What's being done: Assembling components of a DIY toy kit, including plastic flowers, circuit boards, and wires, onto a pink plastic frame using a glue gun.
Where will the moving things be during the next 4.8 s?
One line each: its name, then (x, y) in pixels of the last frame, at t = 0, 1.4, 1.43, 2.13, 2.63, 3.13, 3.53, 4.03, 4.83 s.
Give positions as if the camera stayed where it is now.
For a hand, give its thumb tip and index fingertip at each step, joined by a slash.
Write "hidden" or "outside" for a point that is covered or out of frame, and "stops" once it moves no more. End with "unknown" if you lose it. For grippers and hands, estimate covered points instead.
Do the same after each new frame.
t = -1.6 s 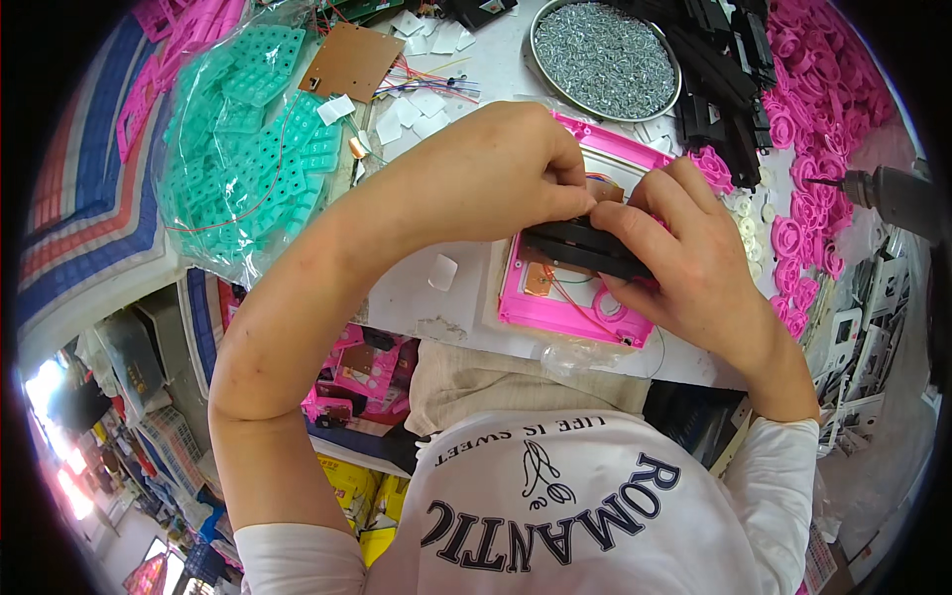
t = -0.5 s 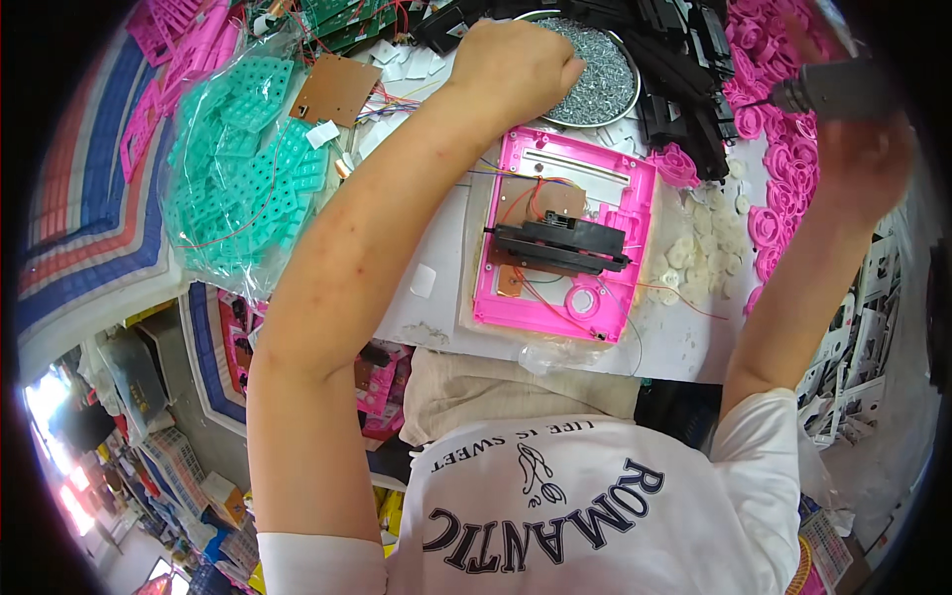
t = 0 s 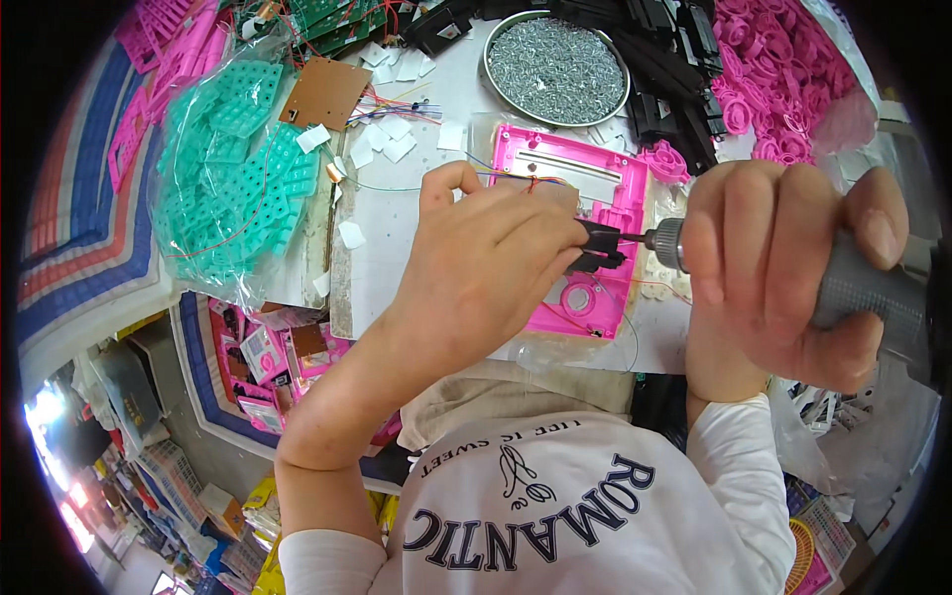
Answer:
black plastic mechanism: (595, 245) (552, 252) (552, 254) (569, 162) (574, 161) (571, 166) (572, 158) (571, 169) (571, 169)
gray electric screwdriver: (840, 280) (770, 261) (773, 265) hidden hidden hidden hidden (877, 99) (900, 304)
left hand: (565, 244)/(577, 236) (546, 278)/(540, 233) (547, 279)/(541, 234) (551, 235)/(527, 159) (545, 230)/(538, 150) (541, 230)/(541, 157) (548, 224)/(550, 167) (571, 80)/(556, 71) (594, 249)/(608, 235)
right hand: (857, 349)/(862, 199) (591, 366)/(573, 197) (607, 372)/(565, 175) (597, 150)/(621, 135) (620, 196)/(598, 135) (628, 203)/(594, 146) (609, 194)/(591, 139) unknown

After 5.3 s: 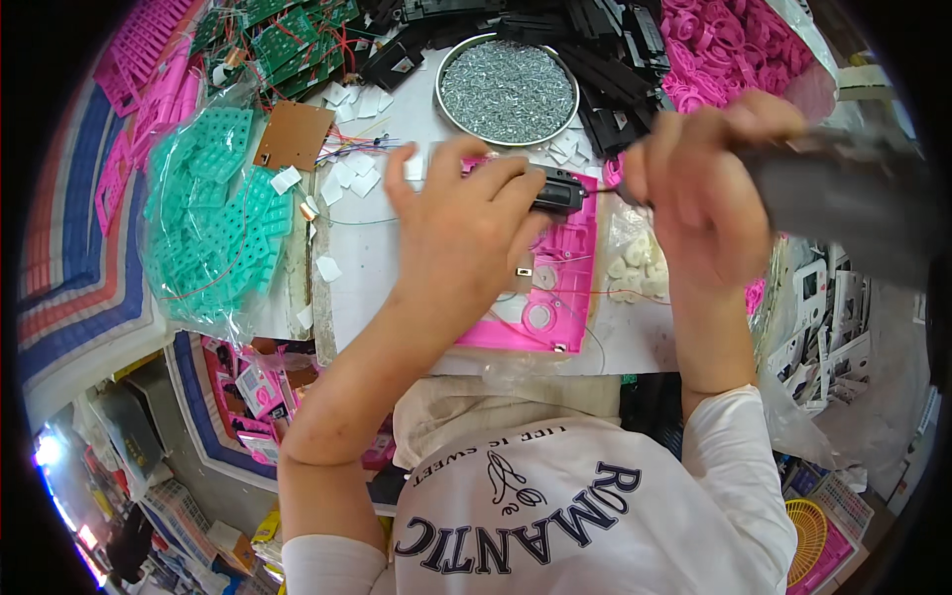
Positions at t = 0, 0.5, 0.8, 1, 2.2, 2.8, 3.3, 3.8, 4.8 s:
pink plastic frame with wired board: (538, 265) (538, 265) (492, 315) (297, 467) hidden hidden hidden hidden hidden
black plastic mechanism: (547, 190) (555, 193) (437, 266) (252, 433) hidden hidden hidden hidden hidden
gray electric screwdriver: (811, 193) (754, 115) (847, 58) stops
pink plastic dial: (628, 176) (628, 176) (628, 176) (626, 175) (548, 269) (555, 272) (539, 274) (534, 274) hidden
pink plastic frame: hidden hidden hidden hidden (121, 120) (160, 87) (171, 142) (505, 269) (538, 151)
left hand: (538, 222)/(544, 187) (529, 211)/(537, 178) (420, 297)/(420, 252) (265, 463)/(236, 425) (476, 353)/(490, 283) (180, 95)/(136, 111) (205, 309)/(131, 128) (383, 291)/(382, 240) (425, 328)/(444, 251)
right hand: (718, 176)/(737, 101) (572, 134)/(596, 103) (706, 89)/(692, 56) (645, 188)/(644, 175) (570, 320)/(562, 287) (567, 314)/(560, 288) (570, 369)/(570, 304) (749, 314)/(760, 275) (623, 338)/(651, 189)

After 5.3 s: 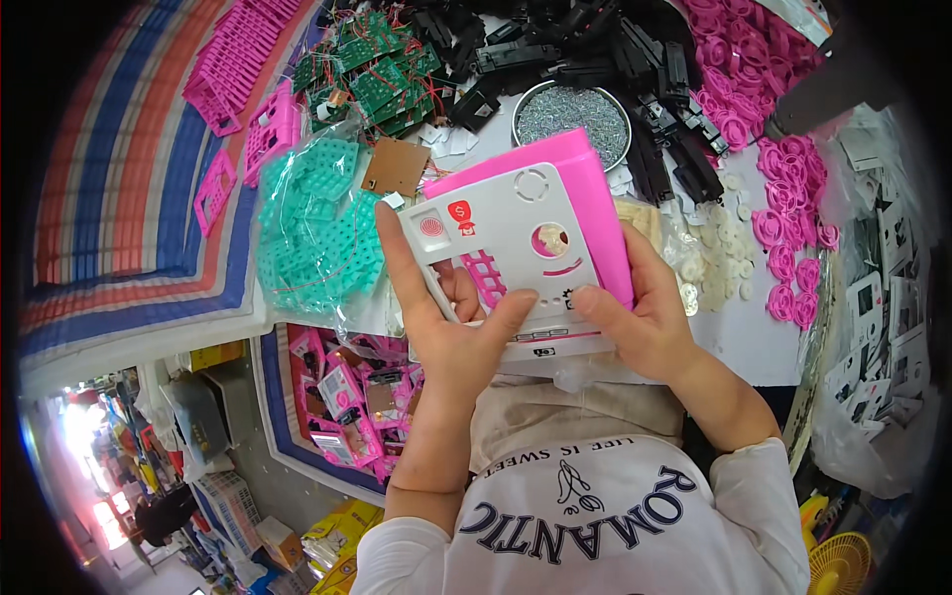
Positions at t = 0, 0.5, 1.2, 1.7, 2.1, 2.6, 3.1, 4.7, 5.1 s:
pink plastic frame: (558, 186) (562, 204) (566, 210) (550, 219) (536, 228) (519, 242) (535, 228) (580, 271) (576, 271)
white printed faceplate: (506, 260) (511, 285) (521, 292) (519, 291) (505, 278) (507, 293) (537, 261) (572, 229) (571, 230)
left hand: (534, 294)/(375, 212) (525, 312)/(395, 229) (531, 323)/(413, 234) (478, 291)/(409, 235) (435, 278)/(404, 234) (404, 253)/(419, 230) (455, 282)/(484, 251) (570, 374)/(598, 306) (630, 375)/(637, 344)
right hand: (578, 293)/(572, 222) (577, 314)/(570, 252) (579, 330)/(573, 260) (568, 315)/(550, 258) (590, 363)/(575, 279) (593, 367)/(583, 289) (624, 336)/(615, 263) (672, 315)/(674, 303) (685, 297)/(684, 288)

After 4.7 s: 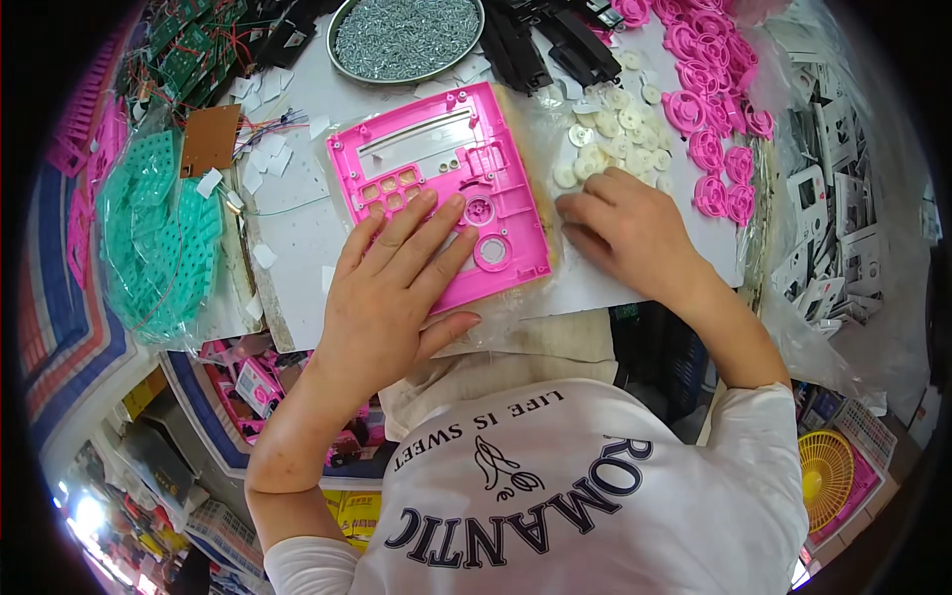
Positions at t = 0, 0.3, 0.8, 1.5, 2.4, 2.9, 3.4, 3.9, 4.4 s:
gray electric screwdriver: outside outside outside outside (741, 34) (602, 238) (537, 195) (541, 164) (729, 74)
small white plastic disc: hidden (586, 198) (536, 316) (475, 211) stops
left hand: (459, 323)/(472, 234) (530, 314)/(531, 277) (540, 344)/(534, 331) (456, 270)/(454, 241) (424, 12)/(401, 24) (484, 244)/(487, 239) (483, 248)/(469, 208) (493, 253)/(476, 214) (200, 213)/(183, 205)
right hand: (576, 226)/(575, 211) (588, 204)/(585, 192) (546, 313)/(531, 292) (492, 201)/(496, 192) unknown

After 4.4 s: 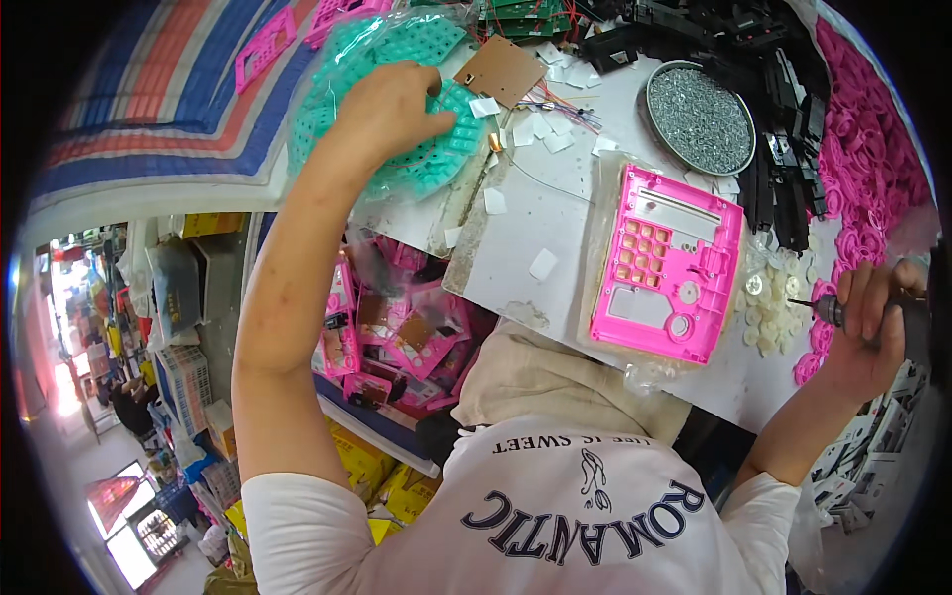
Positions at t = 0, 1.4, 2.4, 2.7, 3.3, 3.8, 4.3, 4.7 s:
teal rubber keypad: (443, 107) (659, 277) (637, 246) (637, 249) (643, 253) (654, 266) (672, 286) (672, 286)
brown and green circuit board with wires: (500, 71) (465, 24) (486, 29) (486, 29) (473, 11) (649, 268) (579, 236) (584, 259)
left hand: (441, 118)/(426, 99) (415, 5)/outside (519, 168)/(523, 142) (496, 88)/(491, 71) (477, 15)/outside (539, 298)/(519, 263) (559, 258)/(575, 234) (550, 266)/(565, 213)
right hand: (894, 322)/(896, 260) (671, 268)/(655, 238) (616, 369)/(631, 256) (614, 363)/(628, 253) (613, 360)/(622, 256) (686, 234)/(644, 222) (667, 238)/(641, 228) (680, 219)/(654, 209)

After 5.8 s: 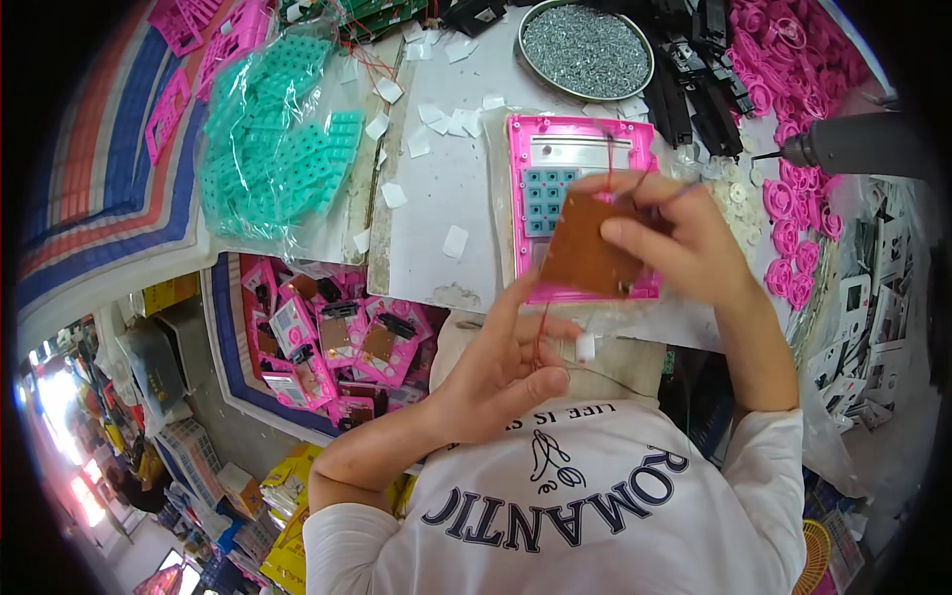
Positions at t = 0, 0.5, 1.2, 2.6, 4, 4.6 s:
gray electric screwdriver: (855, 144) (855, 144) (855, 144) (855, 144) (785, 147) (797, 171)
brown and green circuit board with wires: (595, 245) (562, 199) stops
left hand: (562, 377)/(539, 267) (563, 413)/(578, 311) (563, 320)/(554, 232) (563, 230)/(564, 210) (567, 246)/(552, 242) (568, 239)/(567, 231)
right hand: (608, 238)/(585, 207) (563, 181)/(575, 162) (598, 226)/(599, 165) (706, 209)/(695, 149) (672, 151)/(661, 102) (734, 207)/(686, 84)

